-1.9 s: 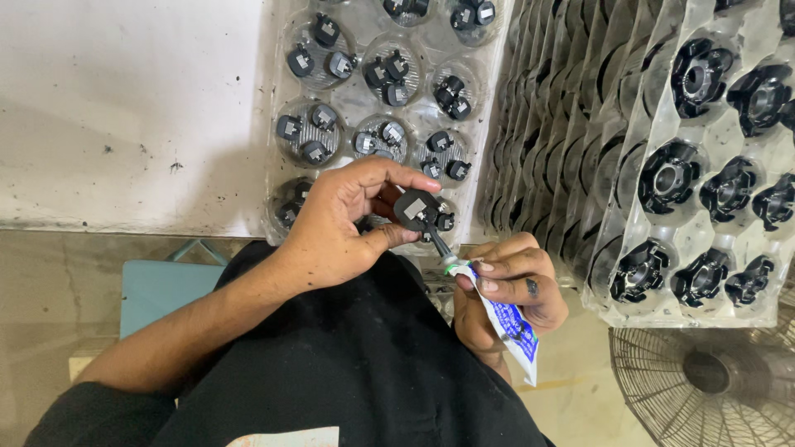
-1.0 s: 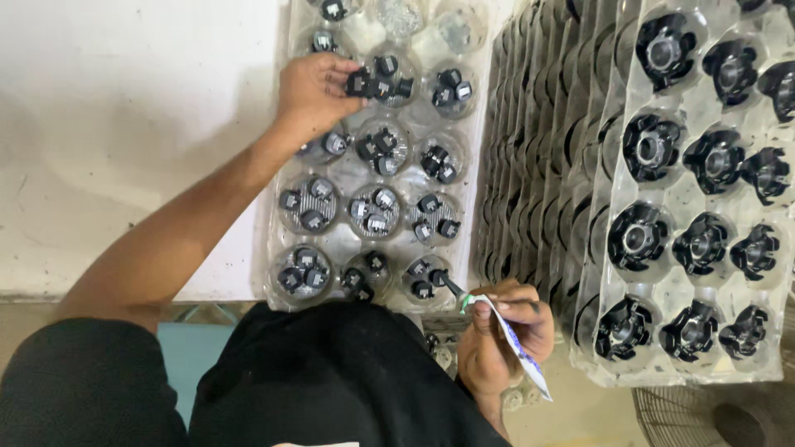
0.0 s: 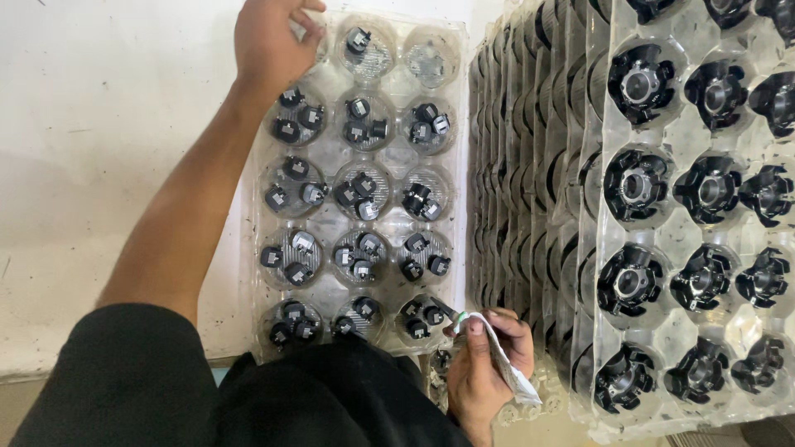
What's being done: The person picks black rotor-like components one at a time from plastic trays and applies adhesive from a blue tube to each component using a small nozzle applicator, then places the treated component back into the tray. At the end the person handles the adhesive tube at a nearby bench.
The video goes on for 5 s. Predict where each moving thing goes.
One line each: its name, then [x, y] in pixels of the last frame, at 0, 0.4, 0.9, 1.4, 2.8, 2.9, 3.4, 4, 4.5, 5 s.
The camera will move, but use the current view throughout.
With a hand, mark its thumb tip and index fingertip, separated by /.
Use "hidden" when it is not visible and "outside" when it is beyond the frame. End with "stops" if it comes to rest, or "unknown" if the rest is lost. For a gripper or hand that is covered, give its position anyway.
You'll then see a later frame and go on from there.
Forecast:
blue and white adhesive tube: [499, 351] [482, 337] [495, 352] [470, 287] [464, 276] [459, 272] [479, 246] [494, 285] [499, 297] [579, 401]
small black component with metal tab: [359, 108] [359, 108] [359, 108] [359, 108] [359, 108] [359, 108] [359, 108] hidden hidden [436, 294]
left hand: [318, 34]/[320, 20] [331, 150]/[338, 134] [351, 113]/[377, 98] [410, 280]/[408, 251] [430, 274]/[430, 284] [427, 270]/[426, 278] [398, 230]/[387, 226] [356, 104]/[354, 91] [367, 104]/[359, 88] [440, 308]/[426, 255]
right hand: [474, 325]/[492, 321] [471, 326]/[469, 304] [482, 343]/[495, 333] [478, 297]/[477, 280] [487, 278]/[454, 262] [472, 272]/[444, 256] [458, 245]/[453, 236] [460, 283]/[454, 270] [463, 299]/[456, 290] [520, 401]/[515, 375]

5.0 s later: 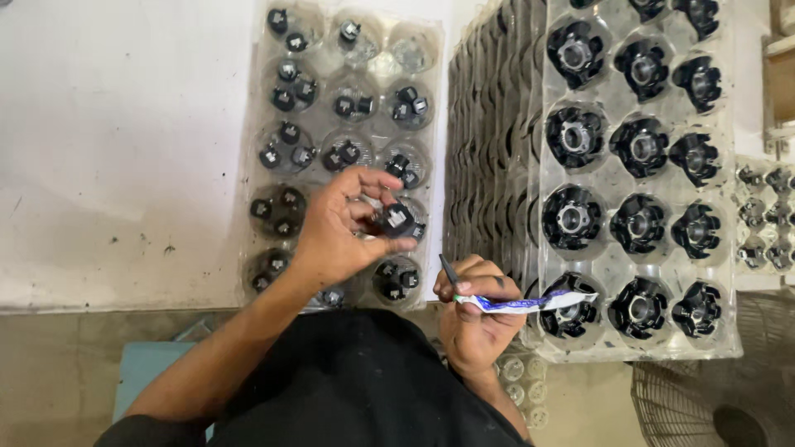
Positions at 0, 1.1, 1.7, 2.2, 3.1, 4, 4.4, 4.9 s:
blue and white adhesive tube: [515, 304] [481, 326] [480, 341] [517, 309] [496, 301] [492, 316] [499, 304] [482, 317]
small black component with metal tab: [396, 220] [387, 273] [389, 271] [400, 271] [398, 282] [391, 280] [337, 139] [352, 86]
left hand: [403, 246]/[392, 196] [385, 294]/[395, 247] [395, 294]/[397, 245] [406, 297]/[411, 249] [391, 290]/[413, 268] [378, 277]/[409, 267] [347, 153]/[336, 125] [339, 93]/[352, 77]
right hand: [463, 305]/[462, 290] [418, 329]/[422, 318] [413, 330]/[422, 322] [458, 308]/[463, 289] [440, 301]/[437, 295] [433, 305]/[428, 302] [451, 301]/[449, 292] [438, 311]/[440, 298]

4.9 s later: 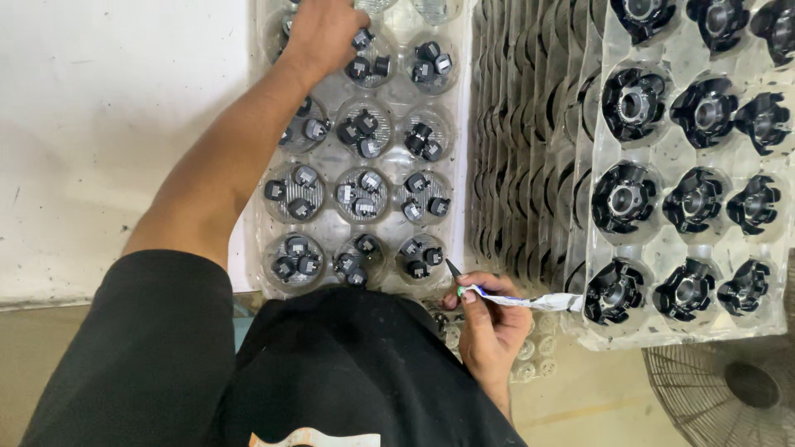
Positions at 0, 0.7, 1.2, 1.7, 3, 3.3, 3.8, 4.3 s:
blue and white adhesive tube: [515, 300] [481, 280] [481, 284] [513, 284] [621, 372] [623, 376] [612, 386] [605, 392]
small black component with metal tab: [358, 68] [358, 68] hidden hidden [537, 323] [535, 329] [531, 335] [525, 335]
left hand: [347, 48]/[362, 28] [346, 42]/[359, 32] [362, 68]/[366, 47] [367, 78]/[355, 35] [503, 312]/[524, 271] [510, 324]/[525, 279] stops
right hand: [468, 294]/[470, 281] [439, 277]/[441, 267] [438, 281]/[435, 270] [468, 284]/[467, 272] [559, 354]/[538, 342] [562, 358]/[540, 348] [552, 362]/[542, 358] [544, 362]/[534, 359]

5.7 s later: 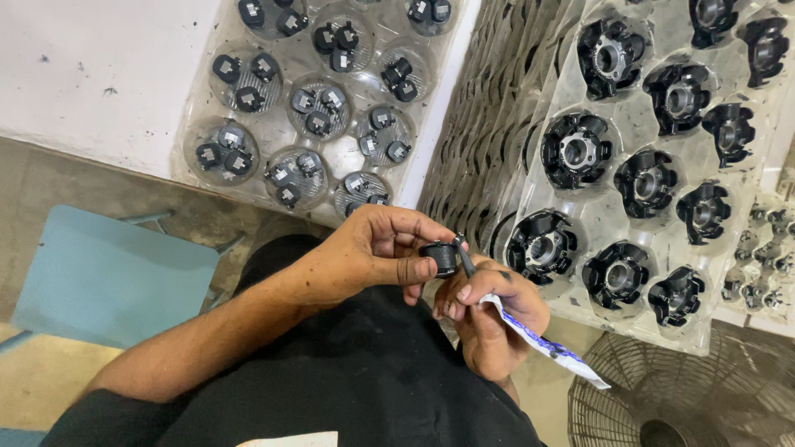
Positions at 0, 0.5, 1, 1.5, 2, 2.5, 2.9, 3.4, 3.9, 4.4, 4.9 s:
blue and white adhesive tube: [532, 337] [525, 332] [520, 324] [526, 314] [501, 313] [476, 294] [460, 274] [419, 218] [394, 218] [355, 194] [339, 179]
small black component with metal tab: [440, 258] [439, 254] [438, 244] [426, 189] outside outside outside outside stops
left hand: [430, 267]/[453, 245] [431, 261]/[455, 247] [428, 248]/[455, 241] [410, 199]/[425, 172] [362, 5]/outside outside [371, 11]/outside [383, 187]/[384, 154] [364, 190]/[355, 162] [329, 168]/[295, 130] [345, 185]/[337, 171]
right hand: [481, 305]/[466, 294] [467, 291]/[462, 291] [462, 281]/[459, 284] [478, 281]/[467, 267] [461, 280]/[451, 267] [440, 263]/[431, 258] [428, 244]/[419, 234] [403, 197]/[409, 163] [371, 205]/[374, 160] [361, 207]/[362, 192] [352, 210]/[365, 190]

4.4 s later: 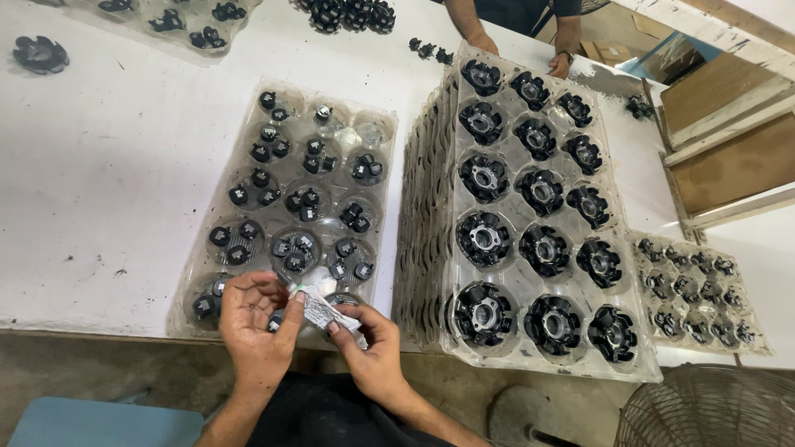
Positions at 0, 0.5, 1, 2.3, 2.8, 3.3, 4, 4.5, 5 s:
blue and white adhesive tube: [327, 315] [312, 307] [310, 305] [303, 288] [228, 261] [165, 245] [134, 264] outside outside
left hand: [302, 297]/[272, 274] [318, 310]/[310, 300] [319, 316]/[318, 303] [320, 302]/[317, 287] [226, 253]/[222, 262] [153, 219]/[154, 217] [114, 250]/[113, 244] outside outside
right hand: [334, 327]/[333, 313] [328, 332]/[336, 312] [326, 331]/[335, 312] [316, 319]/[332, 298] [222, 299]/[245, 261] [154, 285]/[188, 249] [130, 286]/[141, 266] outside outside

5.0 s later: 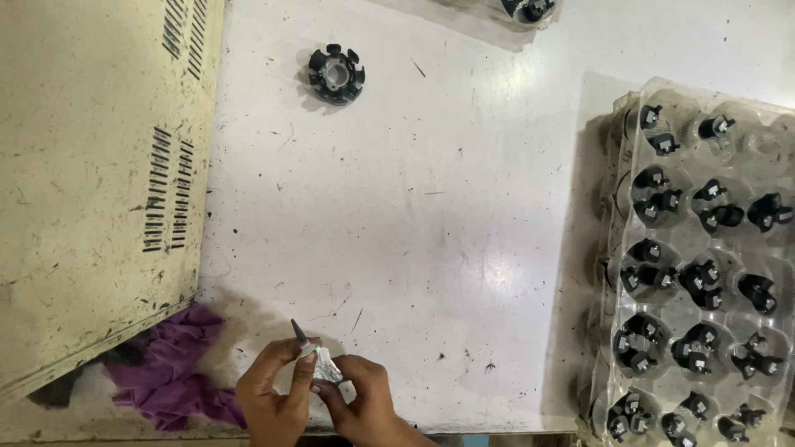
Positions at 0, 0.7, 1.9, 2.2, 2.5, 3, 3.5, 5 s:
blue and white adhesive tube: [324, 365] [335, 360] [313, 344] [314, 349] [319, 350] [315, 381] [309, 402] [325, 361]
left hand: [310, 353]/[307, 346] [326, 342]/[317, 334] [300, 331]/[299, 325] [306, 333]/[305, 325] [307, 333]/[307, 328] [305, 364]/[301, 360] [295, 393]/[286, 384] [320, 361]/[312, 344]
right hand: [314, 385]/[323, 375] [327, 386]/[321, 378] [309, 366]/[321, 353] [314, 371]/[335, 352] [315, 373]/[329, 359] [313, 408]/[325, 388] [311, 419]/[333, 414] [328, 375]/[332, 363]

